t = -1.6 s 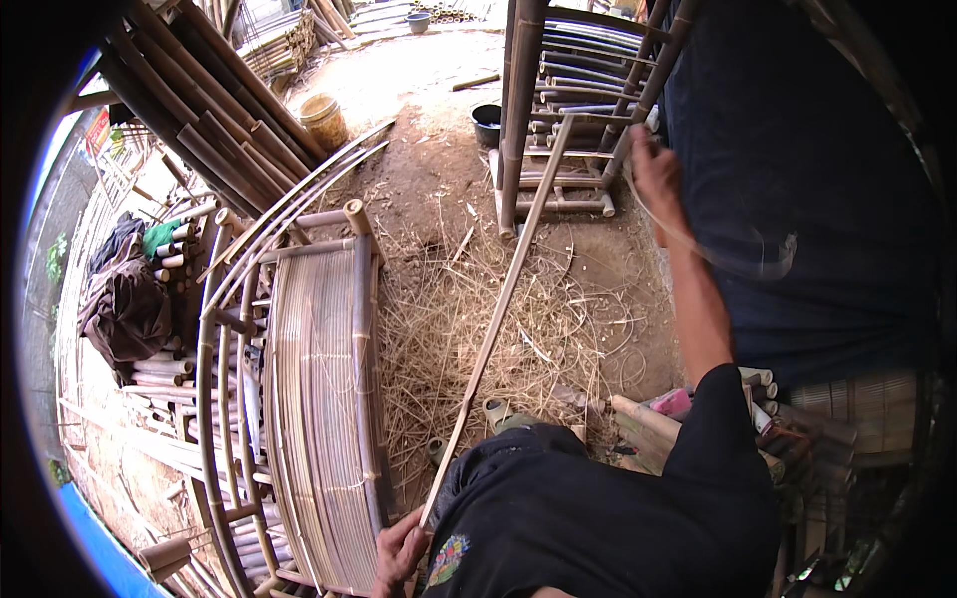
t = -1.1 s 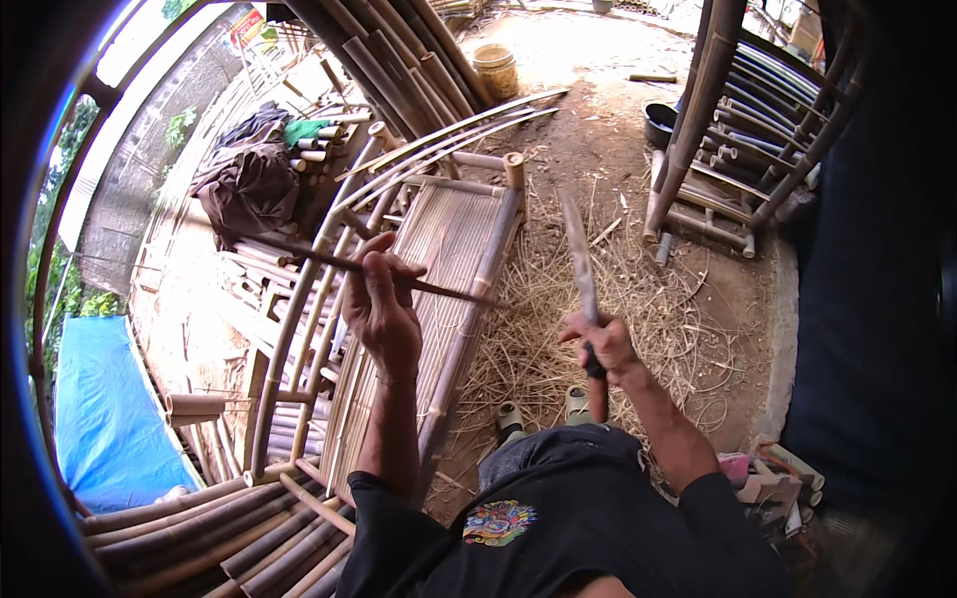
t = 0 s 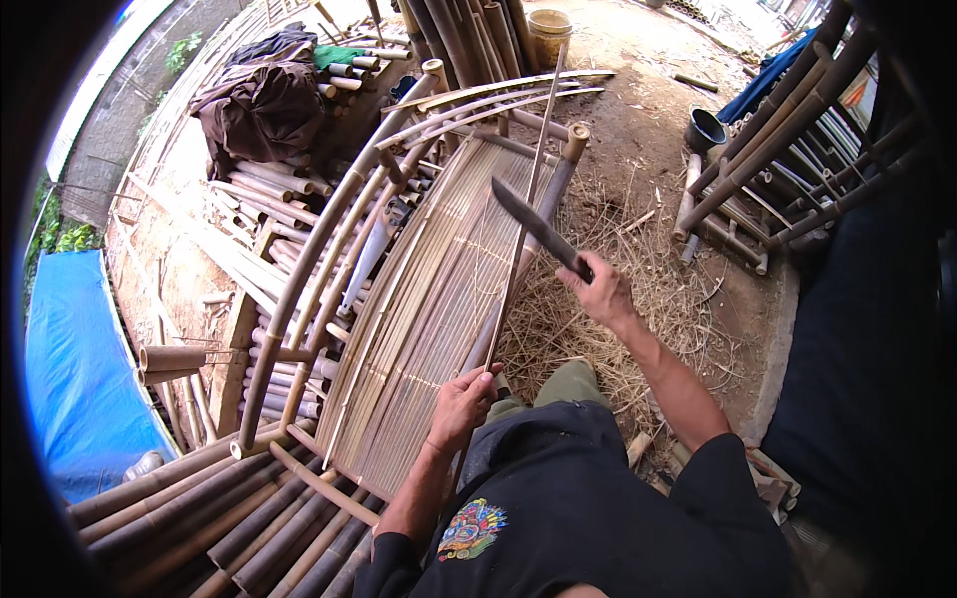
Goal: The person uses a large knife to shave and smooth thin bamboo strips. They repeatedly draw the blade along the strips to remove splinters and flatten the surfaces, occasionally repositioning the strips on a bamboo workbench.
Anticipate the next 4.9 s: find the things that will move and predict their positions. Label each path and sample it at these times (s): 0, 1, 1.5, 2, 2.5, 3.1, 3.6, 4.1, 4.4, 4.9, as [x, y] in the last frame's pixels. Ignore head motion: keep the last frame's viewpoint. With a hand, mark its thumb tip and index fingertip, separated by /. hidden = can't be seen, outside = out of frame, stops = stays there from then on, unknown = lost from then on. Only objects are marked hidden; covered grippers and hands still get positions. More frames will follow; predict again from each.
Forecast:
large knife with wooden handle: [541, 232] [513, 304] [520, 264] [565, 205] [551, 222] [515, 287] [563, 216] [560, 197] [605, 180] [549, 184]
long thin bamboo strip: [516, 262] [527, 255] [529, 256] [538, 271] [525, 223] [536, 238] [537, 245] [541, 244] [535, 226] [516, 236]
left hand: [489, 376]/[502, 371] [503, 360]/[508, 364] [495, 378]/[494, 378] [476, 445]/[478, 438] [506, 334]/[515, 341] [513, 337]/[511, 336] [503, 376]/[503, 373] [459, 431]/[463, 419] [439, 425]/[464, 422] [477, 355]/[493, 346]
right hand: [561, 270]/[580, 274] [531, 311]/[555, 308] [536, 283]/[562, 288] [580, 213]/[601, 227] [569, 233]/[589, 252] [538, 299]/[559, 301] [576, 232]/[595, 251] [587, 200]/[601, 215] [597, 174]/[586, 194] [519, 220]/[534, 238]

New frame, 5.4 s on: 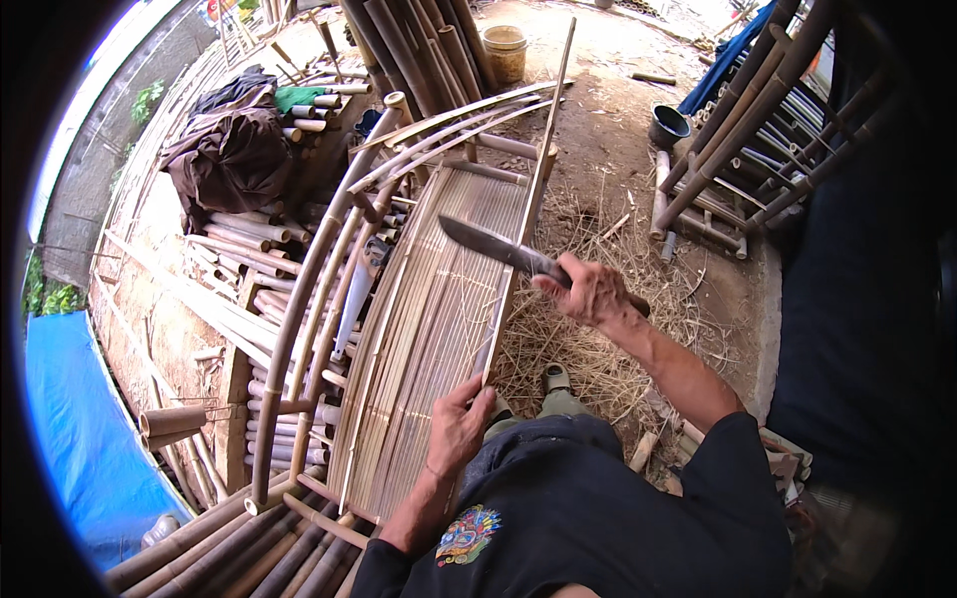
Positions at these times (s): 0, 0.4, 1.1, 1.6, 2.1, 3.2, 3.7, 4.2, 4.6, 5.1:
large knife with wooden handle: [511, 254] [614, 151] [587, 206] [588, 263] [687, 170] [664, 167] [642, 202] [664, 189] [618, 239] [610, 191]
long thin bamboo strip: [523, 236] [577, 245] [601, 205] [604, 228] [638, 248] [630, 267] [604, 237] [659, 250] [607, 274] [578, 240]
left hand: [491, 389]/[491, 374] [486, 462]/[489, 450] [542, 384]/[549, 373] [512, 450]/[521, 436] [543, 448]/[548, 434] [565, 439]/[568, 424] [579, 372]/[579, 373] [613, 389]/[611, 370] [522, 443]/[526, 425] [510, 351]/[512, 333]
right hand: [536, 287]/[565, 280] [630, 189]/[650, 208] [614, 243]/[629, 249] [638, 254]/[641, 245] [662, 180]/[654, 201] [681, 210]/[682, 216] [674, 238]/[681, 245] [682, 222]/[689, 237] [662, 239]/[668, 239] [585, 220]/[578, 238]

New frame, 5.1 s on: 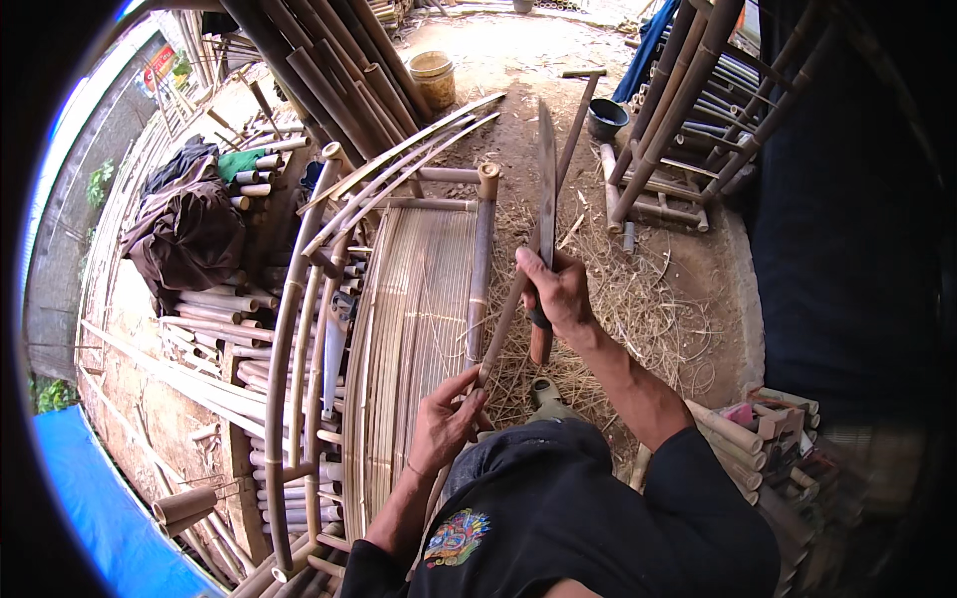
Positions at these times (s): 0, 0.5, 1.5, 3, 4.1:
large knife with wooden handle: [546, 217] [448, 282] [444, 329] [537, 250] [606, 215]
long thin bamboo strip: [523, 272] [461, 244] [466, 259] [540, 210] [617, 227]
left hand: [480, 395]/[480, 374] [432, 385]/[436, 370] [428, 414]/[427, 396] [498, 354]/[505, 349] [605, 365]/[600, 349]
right hand: [526, 252]/[524, 270] [473, 312]/[504, 292] [471, 344]/[499, 324] [574, 273]/[591, 269] [631, 260]/[635, 252]

